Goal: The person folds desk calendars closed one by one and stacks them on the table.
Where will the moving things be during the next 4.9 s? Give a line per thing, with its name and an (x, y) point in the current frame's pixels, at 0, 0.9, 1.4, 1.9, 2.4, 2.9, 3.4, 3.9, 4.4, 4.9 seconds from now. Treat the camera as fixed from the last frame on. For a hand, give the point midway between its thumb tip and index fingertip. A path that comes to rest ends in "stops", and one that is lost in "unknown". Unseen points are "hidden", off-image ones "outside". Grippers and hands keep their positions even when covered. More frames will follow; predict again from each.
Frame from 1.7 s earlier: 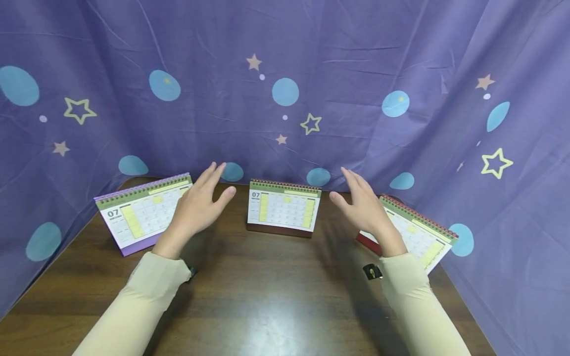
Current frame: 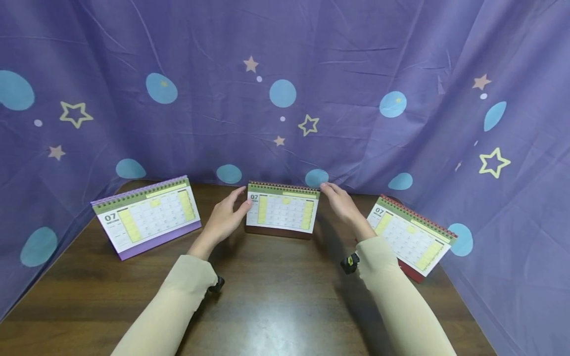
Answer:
right hand: (317, 182) (312, 193) (311, 199) (312, 200) (314, 203) (309, 201) (309, 191) (310, 181) (313, 172) (313, 168)

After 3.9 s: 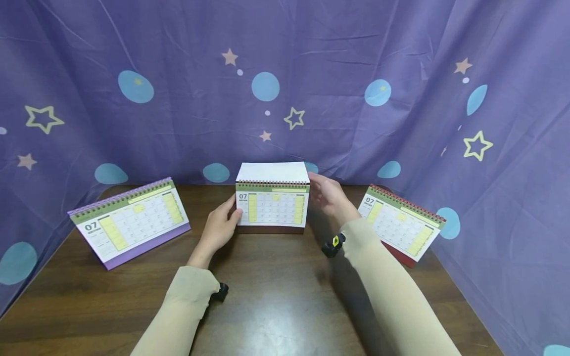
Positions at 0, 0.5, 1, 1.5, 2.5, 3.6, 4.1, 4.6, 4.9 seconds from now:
right hand: (299, 175) (302, 166) (301, 162) (301, 160) (303, 162) (306, 171) (308, 180) (306, 185) (306, 187)

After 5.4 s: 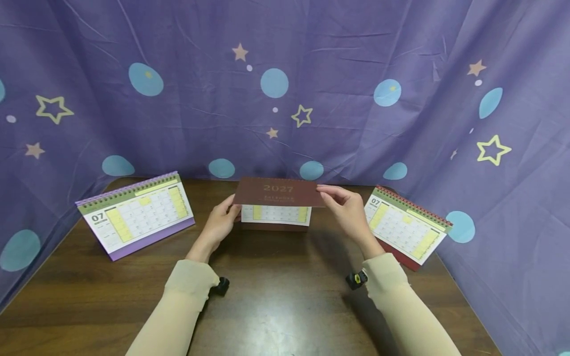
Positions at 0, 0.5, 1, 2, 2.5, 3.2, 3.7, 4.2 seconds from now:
right hand: (312, 191) (312, 197) (308, 202) stops

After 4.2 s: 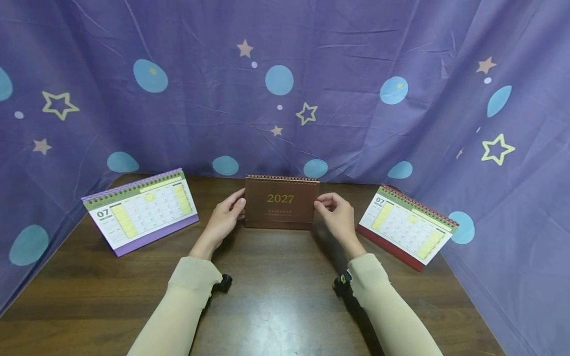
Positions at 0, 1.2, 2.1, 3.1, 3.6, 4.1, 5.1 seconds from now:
brown 2027 desk calendar: (281, 203) (281, 203) (281, 202) (280, 199) (281, 196) (284, 195) (293, 190)
left hand: (238, 194) (239, 194) (239, 194) (238, 192) (238, 189) (241, 186) (249, 190)
right hand: (310, 201) (313, 193) (308, 181) (309, 176) (310, 172) (313, 167) (323, 160)

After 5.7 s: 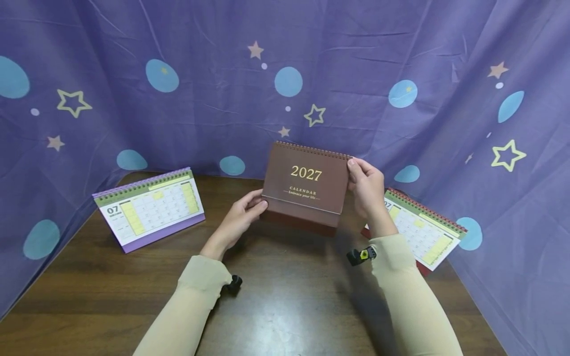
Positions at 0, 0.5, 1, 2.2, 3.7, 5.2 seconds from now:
brown 2027 desk calendar: (305, 187) (307, 188) (307, 190) (303, 195) (299, 199) (297, 207)
left hand: (259, 197) (262, 199) (263, 201) (262, 202) (260, 210) (257, 208)
right hand: (340, 159) (340, 161) (340, 162) (337, 167) (332, 180) (327, 192)

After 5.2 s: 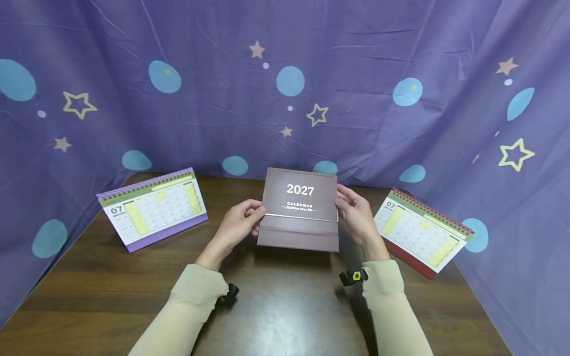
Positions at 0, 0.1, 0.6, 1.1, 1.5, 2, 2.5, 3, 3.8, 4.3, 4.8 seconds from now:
brown 2027 desk calendar: (299, 208) (299, 208) (294, 210) (291, 214) (292, 213) (293, 212) (292, 214) (292, 216) stops
right hand: (330, 192) (329, 191) (323, 198) (319, 202) (319, 203) (319, 202) (317, 203) (316, 206) (316, 208) stops

